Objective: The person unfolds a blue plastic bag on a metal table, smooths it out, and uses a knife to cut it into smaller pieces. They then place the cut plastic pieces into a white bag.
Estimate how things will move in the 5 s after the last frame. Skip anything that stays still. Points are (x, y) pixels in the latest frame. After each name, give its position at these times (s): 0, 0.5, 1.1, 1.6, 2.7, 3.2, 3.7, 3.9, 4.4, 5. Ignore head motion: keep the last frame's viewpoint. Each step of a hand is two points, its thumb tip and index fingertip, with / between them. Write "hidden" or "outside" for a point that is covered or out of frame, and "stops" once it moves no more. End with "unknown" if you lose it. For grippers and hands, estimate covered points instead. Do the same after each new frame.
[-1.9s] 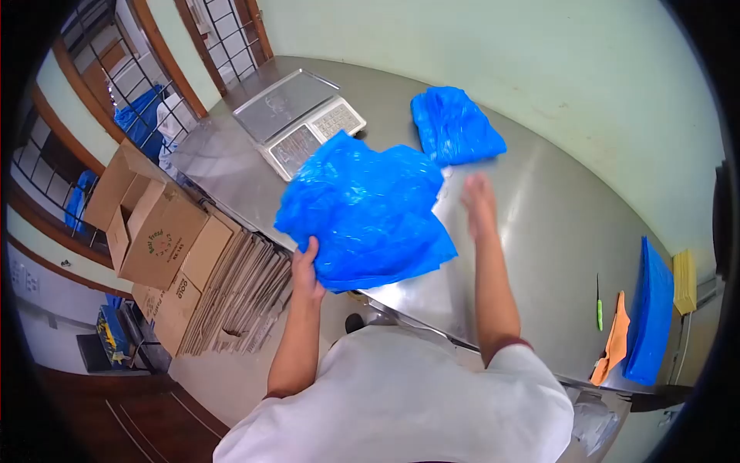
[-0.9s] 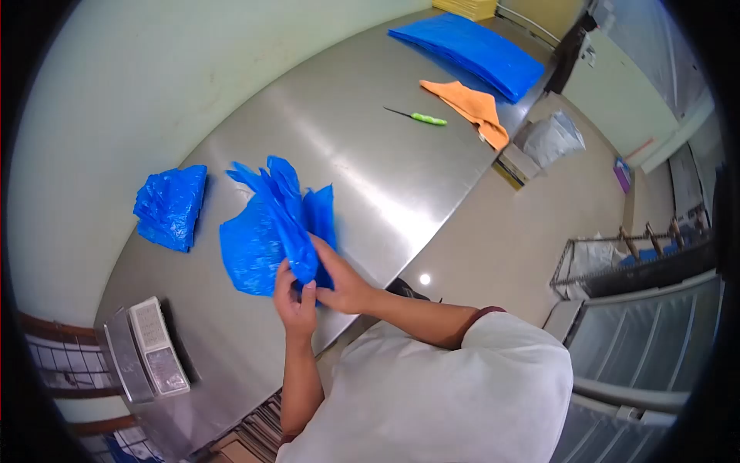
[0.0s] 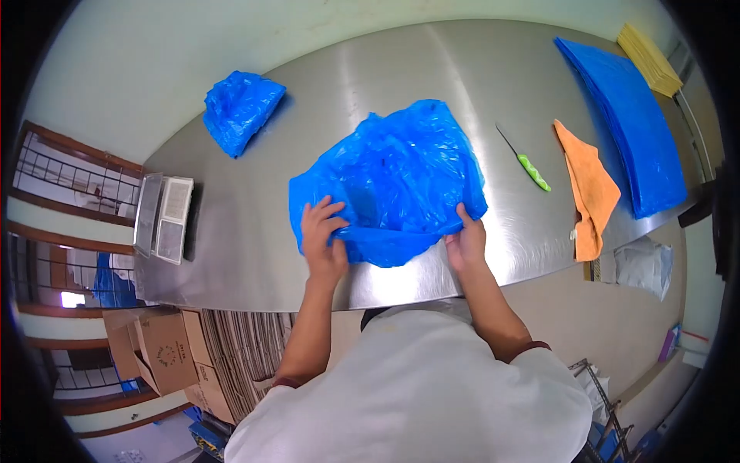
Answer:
large blue plastic bag: (330, 214) (300, 257) (265, 243) (200, 310) (148, 272) (314, 193) (425, 286) (452, 313) (407, 434) (461, 458)
crumpled bunch of blue plastic bags: (410, 174) (434, 171) (451, 131) (294, 28) hidden (234, 135) stops
left hand: (339, 233)/(346, 225) (228, 272)/(224, 268) (185, 297)/(184, 290) (188, 384)/(188, 376) (125, 358)/(99, 332) (381, 296)/(378, 263) (309, 199)/(314, 181) (324, 213)/(326, 203) (540, 420)/(531, 413) (524, 452)/(540, 451)
right hand: (461, 202)/(457, 193) (498, 184)/(486, 175) (531, 130)/(509, 116) outside (376, 64)/(365, 50) (374, 286)/(352, 233) (620, 323)/(624, 302) (641, 322)/(643, 312) (471, 435)/(501, 424) (516, 450)/(522, 447)

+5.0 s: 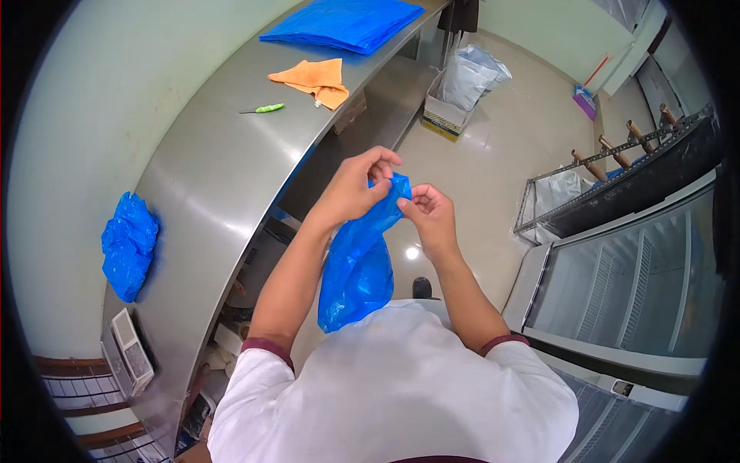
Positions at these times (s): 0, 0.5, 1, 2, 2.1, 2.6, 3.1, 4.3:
large blue plastic bag: (358, 257) (426, 264) (466, 245) (478, 238) (472, 238) (496, 239) (487, 249) (450, 229)
left hand: (388, 185)/(395, 167) (443, 188)/(443, 177) (474, 187)/(475, 173) (454, 223)/(458, 214) (423, 231)/(426, 226) (481, 237)/(475, 218) (403, 246)/(404, 244) (361, 275)/(362, 271)
right hand: (401, 202)/(404, 196) (458, 200)/(461, 190) (496, 201)/(493, 198) (543, 194)/(543, 192) (549, 201)/(549, 198) (537, 220)/(540, 220) (569, 237)/(571, 242) (508, 310)/(509, 312)

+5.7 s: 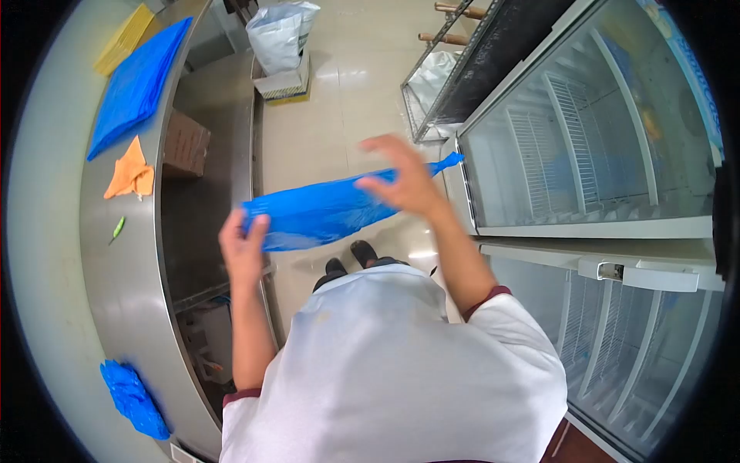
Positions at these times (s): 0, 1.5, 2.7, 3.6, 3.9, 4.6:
large blue plastic bag: (330, 211) (281, 222) (320, 214) (305, 206) (305, 188) (269, 185)
left hand: (266, 216)/(261, 215) (282, 228)/(254, 218) (266, 225)/(266, 223) (282, 241)/(283, 236) (213, 185)/(210, 185) (154, 168)/(154, 169)
right hand: (362, 183)/(366, 148) (304, 196)/(303, 192) (389, 170)/(396, 151) (323, 159)/(320, 162) (345, 102)/(349, 100) (332, 40)/(341, 41)

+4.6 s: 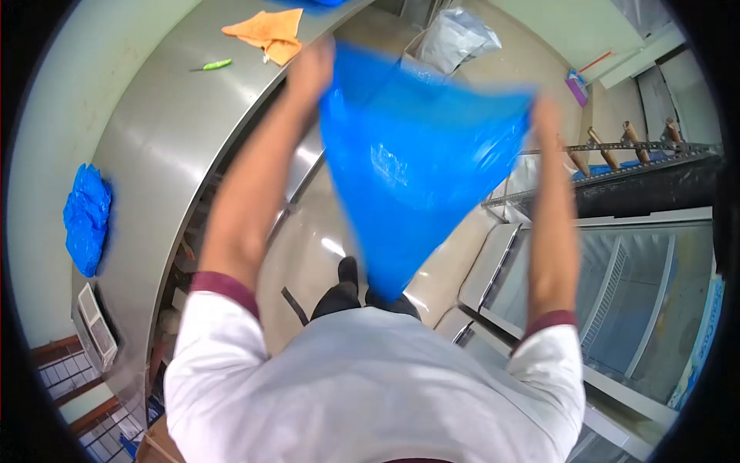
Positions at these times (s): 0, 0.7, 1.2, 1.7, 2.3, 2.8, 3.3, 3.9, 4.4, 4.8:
large blue plastic bag: (410, 156) (374, 247) (385, 238) (383, 230) (241, 291) (260, 287) (303, 313) (303, 319) (307, 313) (307, 306)
left hand: (330, 50)/(323, 50) (301, 201)/(295, 202) (340, 204)/(344, 218) (326, 216)/(329, 213) (144, 375)/(140, 354) (193, 375)/(196, 370) (225, 354)/(227, 352) (220, 350)/(220, 350) (212, 355)/(212, 349) (209, 362)/(207, 354)
right hand: (534, 102)/(535, 106) (454, 228)/(448, 222) (423, 263)/(422, 242) (459, 225)/(460, 215) (368, 161)/(367, 156) (409, 185)/(408, 181) (456, 189)/(453, 186) (456, 185)/(455, 184) (461, 164)/(458, 162) (460, 152)/(457, 151)

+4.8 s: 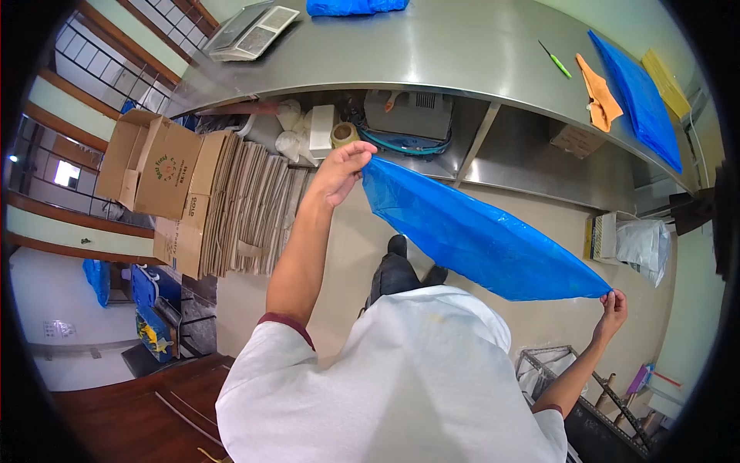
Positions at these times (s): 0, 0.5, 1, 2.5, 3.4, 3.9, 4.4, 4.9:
large blue plastic bag: (474, 237) (476, 231) (485, 250) (492, 262) (496, 277) (493, 272) (495, 232) (499, 179)
left hand: (369, 155)/(373, 151) (372, 173)/(375, 155) (381, 239)/(393, 228) (393, 242)/(399, 238) (392, 271)/(392, 271) (382, 268)/(385, 268) (373, 173)/(374, 168) (324, 101)/(327, 101)
right hand: (613, 293)/(611, 291) (624, 291)/(624, 289) (629, 306)/(629, 303) (639, 326)/(639, 322) (641, 327)/(642, 323) (645, 329)/(647, 323) (632, 282)/(632, 281) (640, 243)/(639, 242)

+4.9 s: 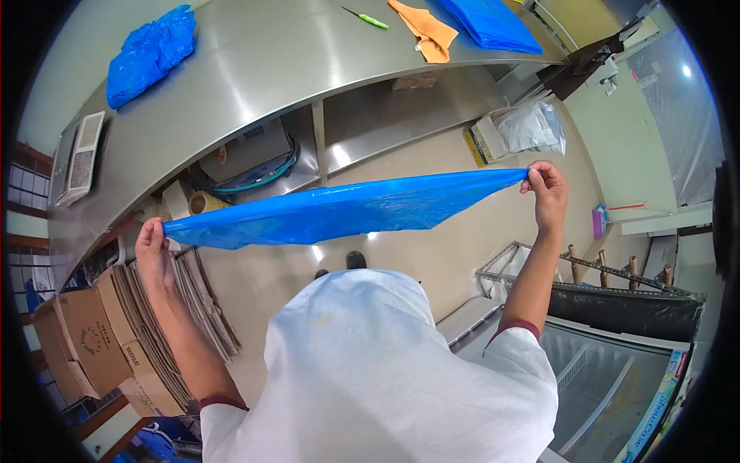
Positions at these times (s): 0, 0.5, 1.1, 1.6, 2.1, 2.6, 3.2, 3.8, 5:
large blue plastic bag: (347, 211) (273, 215) (261, 268) (316, 261) (316, 266) (320, 260) (351, 262) (352, 261) (345, 237)
left hand: (157, 221)/(159, 216) (131, 251)/(130, 239) (151, 279)/(146, 268) (168, 291)/(164, 275) (186, 293)/(173, 265) (199, 292)/(186, 264) (236, 295)/(236, 281) (242, 289)/(235, 274) (221, 248)/(216, 248)
right hand: (532, 171)/(530, 169) (537, 153)/(533, 150) unknown

